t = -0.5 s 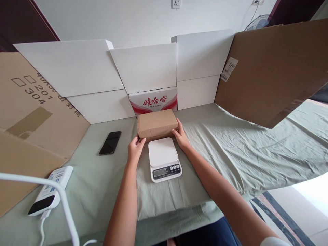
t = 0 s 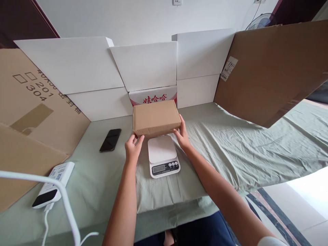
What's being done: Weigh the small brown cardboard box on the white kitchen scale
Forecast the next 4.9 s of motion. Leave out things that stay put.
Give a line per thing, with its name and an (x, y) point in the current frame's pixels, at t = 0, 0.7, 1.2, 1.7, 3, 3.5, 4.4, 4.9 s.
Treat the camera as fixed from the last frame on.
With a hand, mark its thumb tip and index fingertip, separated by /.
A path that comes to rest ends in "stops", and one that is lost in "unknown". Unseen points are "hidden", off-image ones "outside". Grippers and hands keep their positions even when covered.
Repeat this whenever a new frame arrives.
small brown cardboard box: (156, 118) (161, 137) (160, 138) (161, 137) (157, 123) (156, 122) (160, 135) (160, 137)
left hand: (144, 137)/(141, 136) (144, 159)/(141, 153) (136, 159)/(131, 150) (142, 160)/(139, 153) (140, 134)/(134, 131) (145, 134)/(142, 131) (143, 159)/(139, 151) (139, 157)/(132, 148)
right hand: (173, 129)/(178, 115) (182, 148)/(185, 131) (189, 143)/(191, 129) (185, 147)/(185, 131) (173, 126)/(178, 116) (172, 127)/(175, 117) (183, 149)/(186, 131) (186, 145)/(189, 130)

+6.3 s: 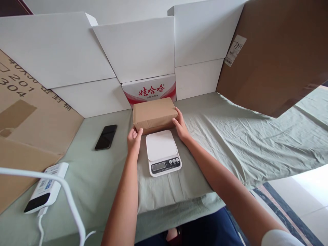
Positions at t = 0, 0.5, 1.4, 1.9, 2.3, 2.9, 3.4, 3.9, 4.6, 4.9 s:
small brown cardboard box: (155, 115) (156, 116) (151, 115) (158, 125) (159, 133) (159, 134) (157, 132) (153, 114) (153, 117) (153, 117)
left hand: (144, 127)/(141, 126) (140, 128)/(138, 123) (136, 132)/(134, 126) (137, 151)/(132, 138) (137, 158)/(134, 145) (135, 158)/(130, 144) (136, 155)/(136, 144) (139, 129)/(137, 125) (126, 129)/(125, 123) (135, 129)/(138, 126)
right hand: (173, 118)/(174, 107) (174, 119)/(179, 108) (171, 127)/(177, 108) (182, 139)/(188, 118) (185, 145)/(188, 125) (186, 145)/(188, 124) (186, 142)/(185, 122) (174, 119)/(173, 107) (179, 117)/(179, 109) (173, 121)/(174, 110)

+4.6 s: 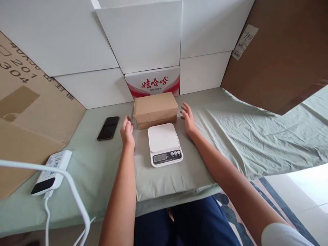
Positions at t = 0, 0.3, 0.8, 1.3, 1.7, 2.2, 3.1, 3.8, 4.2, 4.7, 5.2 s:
small brown cardboard box: (156, 109) (156, 109) (155, 104) (162, 124) (161, 124) (160, 124) (157, 109) (158, 107) (162, 122) stops
left hand: (129, 120)/(128, 115) (137, 120)/(140, 118) (137, 123)/(138, 117) (143, 148)/(137, 138) (130, 148)/(115, 137) (140, 146)/(137, 138) (138, 119)/(133, 115) (142, 119)/(142, 119) (138, 147)/(138, 139) (139, 148)/(135, 136) (139, 148)/(135, 137)
right hand: (182, 110)/(183, 103) (176, 113)/(177, 104) (178, 116)/(181, 99) (188, 137)/(191, 118) (195, 133)/(198, 113) (189, 136)/(189, 118) (179, 110)/(181, 99) (177, 113)/(179, 100) (188, 138)/(191, 118) (188, 137)/(189, 117) (191, 135)/(191, 116)

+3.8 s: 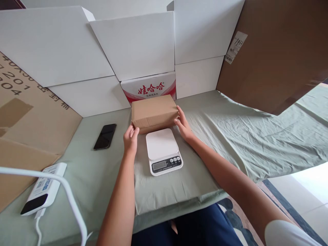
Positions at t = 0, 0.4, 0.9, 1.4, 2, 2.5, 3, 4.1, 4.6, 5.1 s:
small brown cardboard box: (155, 113) (159, 129) (158, 130) (158, 130) (154, 113) (155, 115) (155, 115) (159, 130) (159, 130) (153, 112)
left hand: (140, 127)/(139, 126) (136, 156)/(136, 147) (137, 157)/(133, 145) (137, 157)/(133, 145) (140, 126)/(135, 123) (132, 129)/(128, 122) (138, 133)/(136, 123) (142, 164)/(134, 147) (137, 163)/(126, 144) (134, 144)/(128, 127)
right hand: (174, 119)/(176, 106) (186, 144)/(188, 123) (186, 143)/(187, 123) (189, 141)/(188, 122) (173, 117)/(174, 104) (176, 116)/(180, 104) (173, 120)/(176, 108) (188, 144)/(188, 124) (195, 139)/(195, 121) (184, 124)/(183, 107)

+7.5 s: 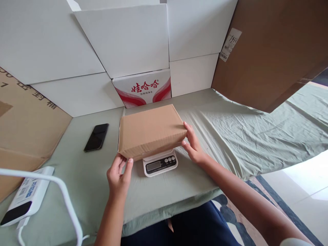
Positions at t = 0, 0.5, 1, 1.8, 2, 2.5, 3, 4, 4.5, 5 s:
small brown cardboard box: (152, 131) (151, 131) (146, 107) (148, 114) (148, 115) (148, 114) (145, 110) (152, 131) stops
left hand: (131, 159)/(127, 150) (131, 157)/(129, 150) (128, 136)/(125, 133) (136, 130)/(132, 125) (133, 130)/(129, 124) (132, 129)/(130, 124) (131, 132)/(128, 132) (133, 157)/(129, 151) (131, 156)/(129, 152) (127, 156)/(128, 155)
right hand: (182, 142)/(181, 122) (183, 142)/(182, 122) (182, 121)/(180, 102) (167, 117)/(169, 104) (168, 117)/(171, 105) (168, 118)/(170, 105) (171, 123)/(174, 103) (183, 143)/(183, 124) stops

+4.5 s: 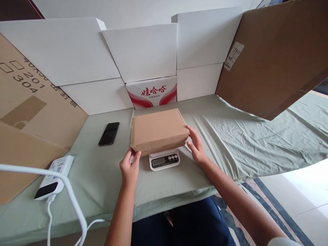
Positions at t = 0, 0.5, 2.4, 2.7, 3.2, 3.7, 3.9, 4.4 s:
small brown cardboard box: (159, 131) (158, 131) (155, 113) (157, 117) (161, 132) stops
left hand: (140, 151)/(137, 148) (137, 151)/(137, 151) (138, 126)/(138, 124) (139, 137)/(135, 131) (142, 154)/(136, 145) (137, 153)/(126, 141) (139, 153)/(129, 141) (141, 153)/(136, 142)
right hand: (187, 141)/(185, 126) (186, 141)/(186, 125) (174, 121)/(178, 107) (178, 130)/(181, 113) (185, 143)/(187, 126) (192, 139)/(195, 123) (191, 139)/(193, 123) (187, 140)/(187, 124)

